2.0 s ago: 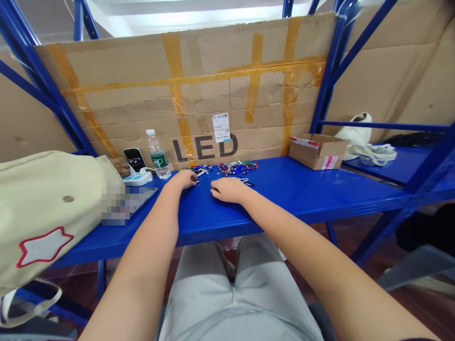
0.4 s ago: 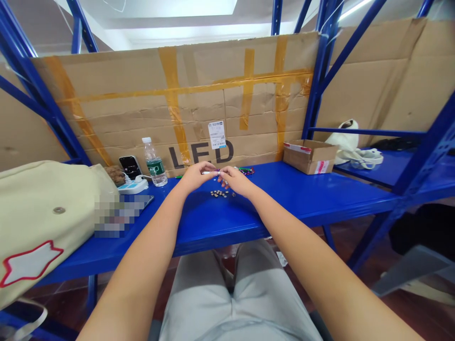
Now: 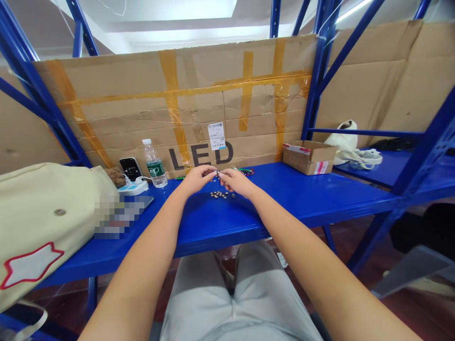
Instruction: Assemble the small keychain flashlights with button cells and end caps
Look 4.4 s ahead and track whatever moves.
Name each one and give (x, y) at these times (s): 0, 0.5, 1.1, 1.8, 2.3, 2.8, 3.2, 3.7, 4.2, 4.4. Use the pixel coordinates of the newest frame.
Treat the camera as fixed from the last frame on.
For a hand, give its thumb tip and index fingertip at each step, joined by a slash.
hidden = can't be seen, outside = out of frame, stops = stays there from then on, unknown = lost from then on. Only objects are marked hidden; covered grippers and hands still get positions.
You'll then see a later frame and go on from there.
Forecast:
silver flashlight body: (212, 172) (213, 173) (214, 172) (218, 174) (215, 177) (217, 181) (217, 180) (211, 183) (206, 186) (206, 189)
end cap with keychain clasp: (219, 175) (220, 175) (221, 174) (226, 172) (241, 186) hidden hidden hidden hidden hidden
left hand: (216, 173)/(217, 172) (216, 174)/(219, 173) (217, 173)/(219, 171) (222, 177)/(223, 173) (221, 178)/(222, 175) (221, 183)/(222, 179) (223, 182)/(224, 181) (219, 180)/(213, 186) (210, 181)/(207, 188) (212, 187)/(211, 191)
right hand: (219, 174)/(217, 178) (220, 178)/(222, 183) (219, 176)/(222, 182) (226, 171)/(224, 182) (244, 179)/(245, 183) (234, 172)/(235, 179) unknown

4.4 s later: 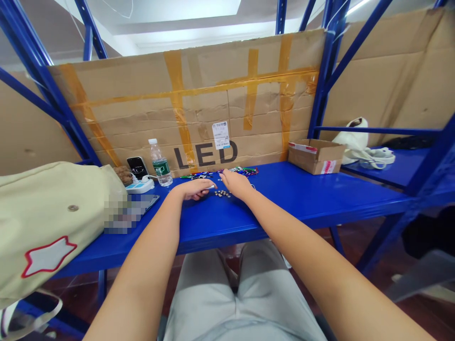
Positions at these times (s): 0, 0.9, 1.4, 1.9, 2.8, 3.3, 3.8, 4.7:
silver flashlight body: (210, 189) (198, 185) hidden hidden hidden hidden hidden hidden
black flashlight body: hidden hidden hidden hidden (223, 178) (220, 176) (220, 174) (214, 172)
end cap with keychain clasp: hidden hidden hidden (239, 173) (226, 182) (227, 175) (228, 174) (250, 175)
left hand: (216, 186)/(215, 190) (202, 187)/(201, 187) (198, 180)/(197, 180) (204, 176)/(203, 174) (225, 174)/(227, 174) (224, 177)/(225, 176) (226, 176)/(228, 174) (220, 173)/(221, 170)
right hand: (221, 175)/(224, 178) (226, 181)/(232, 185) (238, 187)/(244, 189) (237, 174)/(239, 176) (225, 177)/(225, 182) (227, 178)/(229, 184) (230, 178)/(231, 183) (250, 176)/(251, 178)

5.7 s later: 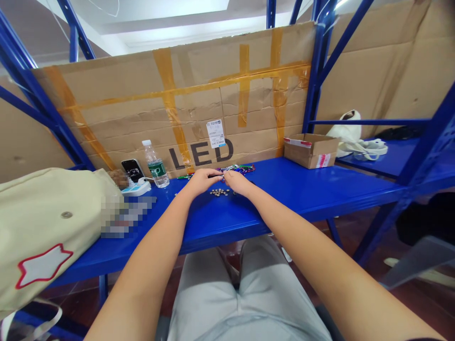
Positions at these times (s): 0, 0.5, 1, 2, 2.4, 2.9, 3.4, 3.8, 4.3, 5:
black flashlight body: (216, 175) (212, 183) (204, 190) hidden hidden hidden hidden hidden hidden hidden
black flashlight body: hidden hidden hidden hidden (201, 168) (215, 170) stops
left hand: (222, 177)/(224, 177) (219, 177)/(217, 184) (208, 194)/(210, 192) (194, 176)/(194, 175) (202, 172)/(202, 171) (213, 173)/(218, 170) (214, 173)/(219, 167) (211, 170)/(217, 171) stops
right hand: (225, 171)/(223, 183) (218, 175)/(220, 177) (224, 172)/(226, 176) (239, 177)/(240, 180) (231, 169)/(232, 172) (226, 168)/(222, 172) (223, 173)/(222, 178) (222, 176)/(222, 179) (222, 173)/(221, 181) (221, 171)/(224, 178)

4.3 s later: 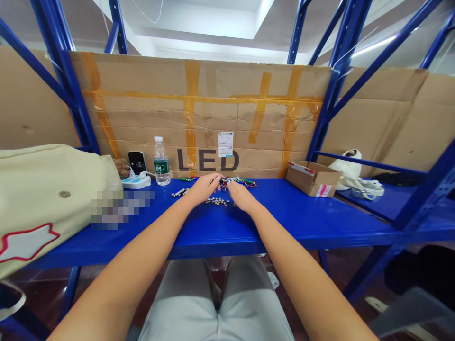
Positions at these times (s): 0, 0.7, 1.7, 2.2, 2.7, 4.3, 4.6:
black flashlight body: (221, 179) (222, 179) (224, 181) (225, 181) (223, 181) (219, 186) (225, 188)
end cap with keychain clasp: (227, 183) (228, 180) (231, 180) (233, 179) (231, 181) (251, 185) hidden
left hand: (221, 178)/(225, 180) (220, 178)/(226, 180) (225, 184)/(231, 180) (225, 181)/(231, 180) (221, 178)/(226, 182) (223, 188)/(226, 186) (227, 191)/(231, 187)
right hand: (227, 183)/(224, 190) (227, 181)/(228, 188) (233, 178)/(235, 188) (237, 177)/(237, 185) (230, 182)/(233, 188) (248, 182)/(249, 191) (232, 180)/(234, 194)

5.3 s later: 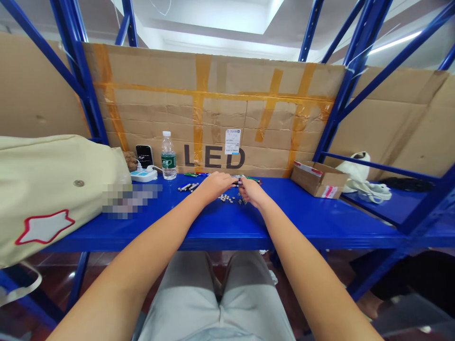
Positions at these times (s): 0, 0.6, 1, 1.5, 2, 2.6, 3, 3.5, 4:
black flashlight body: (235, 181) (227, 184) (227, 185) (221, 192) (216, 196) (214, 194) (213, 194) (214, 194) (216, 186)
left hand: (234, 186)/(237, 182) (228, 185)/(221, 192) (233, 188)/(234, 191) (229, 186)/(224, 192) (218, 201)/(220, 202) (216, 202)/(216, 198) (215, 201)/(216, 199) (213, 195)/(219, 198) (218, 189)/(227, 185)
right hand: (240, 175)/(241, 186) (234, 179)/(230, 190) (232, 178)/(229, 189) (228, 181)/(227, 190) (228, 188)/(232, 196) (227, 192)/(231, 198) (221, 196)/(224, 199) (232, 183)/(233, 193) (233, 182)/(235, 193)

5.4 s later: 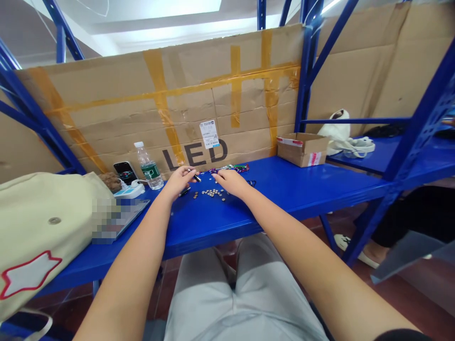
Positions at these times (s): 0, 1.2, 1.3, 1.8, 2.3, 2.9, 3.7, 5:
purple flashlight body: hidden hidden hidden hidden (212, 167) (213, 176) (209, 175) (211, 180)
left hand: (196, 171)/(196, 170) (196, 180)/(200, 179) (206, 178)/(208, 178) (226, 178)/(223, 179) (214, 169)/(213, 170) (216, 181)/(215, 178) (209, 176)/(211, 178) (210, 177)/(206, 189)
right hand: (214, 174)/(219, 183) (233, 184)/(238, 184) (233, 180)/(238, 182) (234, 171)/(236, 175) (229, 172)/(230, 167) (217, 180)/(215, 180) (213, 177)/(212, 178) (212, 186)/(216, 183)

